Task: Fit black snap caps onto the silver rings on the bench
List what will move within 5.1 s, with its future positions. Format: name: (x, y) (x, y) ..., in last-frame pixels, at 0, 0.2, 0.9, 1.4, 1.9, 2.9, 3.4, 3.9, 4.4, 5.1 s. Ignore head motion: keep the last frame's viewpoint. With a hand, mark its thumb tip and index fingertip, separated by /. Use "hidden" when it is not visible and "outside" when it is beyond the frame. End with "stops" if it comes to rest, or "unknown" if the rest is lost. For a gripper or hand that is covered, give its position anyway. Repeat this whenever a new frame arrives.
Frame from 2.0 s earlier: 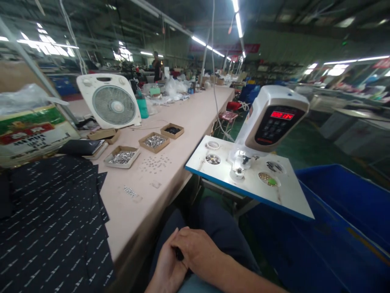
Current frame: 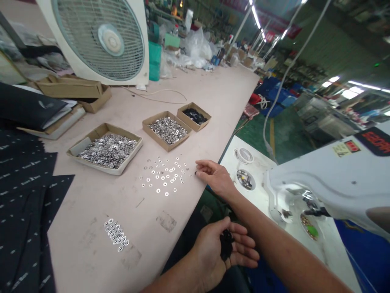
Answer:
handful of black snap caps: (226, 243) (227, 244) (227, 244) (230, 245) (231, 244) (232, 246) (230, 243) (217, 233) (217, 229) (216, 224)
left hand: (226, 219)/(245, 231) (227, 222)/(246, 235) (226, 223)/(245, 234) (228, 224)/(247, 235) (228, 224)/(249, 235) (230, 226)/(250, 237) (229, 223)/(248, 234) (215, 208)/(224, 210) (208, 204)/(218, 207) (212, 203)/(223, 205)
right hand: (197, 173)/(195, 163) (195, 174)/(192, 164) (192, 173)/(187, 169) (189, 169)/(188, 171) (190, 168)/(190, 171) (185, 157)/(184, 161) (187, 159)/(189, 161) (214, 217)/(208, 208) (218, 226)/(210, 223) (220, 211)/(215, 214)

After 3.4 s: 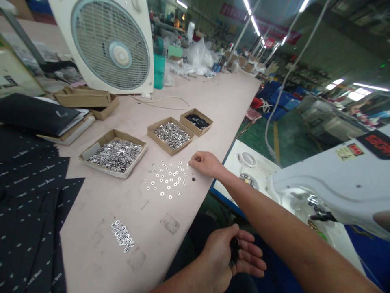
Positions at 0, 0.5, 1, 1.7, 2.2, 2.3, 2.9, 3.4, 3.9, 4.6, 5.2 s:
handful of black snap caps: (234, 248) (220, 237) (220, 233) (219, 228) (224, 235) (226, 237) (229, 237) (220, 230) (217, 227) hidden hidden
black snap cap: hidden hidden hidden hidden (196, 165) (193, 163) (188, 164) (201, 175) (218, 205) (205, 184) (196, 170)
left hand: (233, 227)/(252, 239) (218, 212)/(227, 214) (211, 207)/(221, 210) (215, 207)/(226, 209) (218, 209)/(234, 216) (219, 210)/(235, 218) (220, 211)/(239, 221) (212, 205)/(225, 210) (214, 203)/(224, 208) (214, 203)/(222, 207) (220, 208)/(228, 214)
right hand: (190, 163)/(191, 165) (217, 221)/(211, 212) (221, 230)/(213, 227) (223, 214)/(218, 218) (197, 167)/(197, 170) (195, 165)/(194, 167) (191, 164)/(189, 166) (204, 176)/(204, 179) (224, 206)/(222, 211) (219, 201)/(218, 204) (196, 171)/(196, 172)

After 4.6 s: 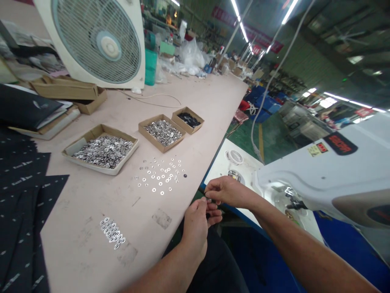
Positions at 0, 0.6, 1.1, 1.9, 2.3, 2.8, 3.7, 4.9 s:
black snap cap: (196, 179) (188, 166) (184, 170) stops
left hand: (204, 197)/(212, 201) (210, 201)/(217, 206) (212, 203)/(220, 208) (214, 204)/(222, 210) (214, 205)/(222, 211) (214, 205)/(223, 211) (215, 205)/(223, 211) (210, 201)/(217, 206)
right hand: (209, 194)/(208, 198) (188, 167)/(188, 168) (184, 170)/(185, 172) (181, 168)/(187, 169) (182, 167)/(186, 166) (183, 160)/(183, 157) (179, 161)/(181, 161) (201, 183)/(200, 184)

